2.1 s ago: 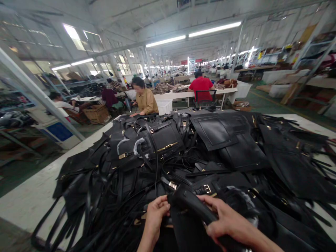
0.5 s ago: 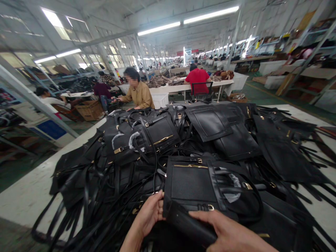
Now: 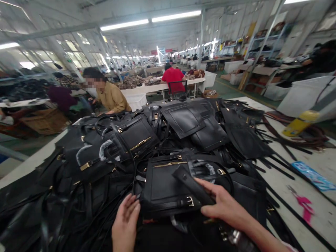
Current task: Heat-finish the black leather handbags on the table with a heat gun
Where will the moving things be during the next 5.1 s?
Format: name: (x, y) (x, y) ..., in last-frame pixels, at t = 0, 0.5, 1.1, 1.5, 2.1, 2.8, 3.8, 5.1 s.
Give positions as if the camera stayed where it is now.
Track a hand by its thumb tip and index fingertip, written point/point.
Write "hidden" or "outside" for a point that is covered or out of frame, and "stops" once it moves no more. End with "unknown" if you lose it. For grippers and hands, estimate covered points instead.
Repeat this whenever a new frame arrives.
black heat gun with hose: (195, 189) (228, 211) (208, 164) (231, 152) (281, 179) (206, 172) (247, 219) (239, 200)
black leather handbag with gold zipper: (172, 185) (172, 181) (172, 180) (179, 173) (194, 192) (182, 201) (183, 192) hidden
left hand: (139, 205)/(133, 195) (186, 208)/(197, 199) (183, 204)/(194, 198) (185, 186)/(186, 186) (180, 172)/(178, 172) (174, 172)/(175, 168) (171, 165)/(171, 162) unknown
right hand: (205, 211)/(193, 179) (248, 244)/(223, 205) (208, 168)/(203, 160) (230, 158)/(225, 145) (290, 202)/(277, 173) (203, 178)/(197, 161) (266, 249)/(236, 209) (247, 223)/(235, 194)

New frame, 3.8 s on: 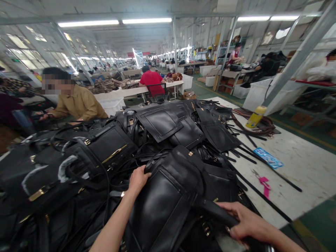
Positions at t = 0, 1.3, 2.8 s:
black heat gun with hose: (220, 213) (213, 196) (175, 249)
right hand: (235, 238)/(211, 206) (220, 218)/(210, 191) outside/(171, 232)

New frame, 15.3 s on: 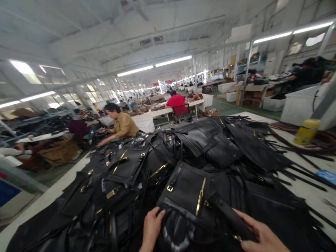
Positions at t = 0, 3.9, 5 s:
black heat gun with hose: (231, 217) (221, 195) (254, 213)
black leather handbag with gold zipper: (192, 196) (198, 210) (185, 197)
left hand: (164, 209)/(164, 212) (174, 235)/(172, 224) (176, 230)/(184, 211)
right hand: (243, 244)/(227, 210) (219, 200)/(216, 185) outside/(253, 210)

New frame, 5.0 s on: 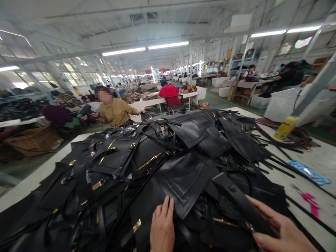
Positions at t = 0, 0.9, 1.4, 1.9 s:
black heat gun with hose: (243, 202) (198, 218) (170, 185) (186, 188)
left hand: (166, 219)/(174, 200) (165, 228)/(173, 204) (165, 217)/(173, 204) (188, 212)/(188, 195)
right hand: (254, 237)/(241, 198) (208, 237)/(194, 207) (168, 190)/(165, 182) (190, 205)/(185, 179)

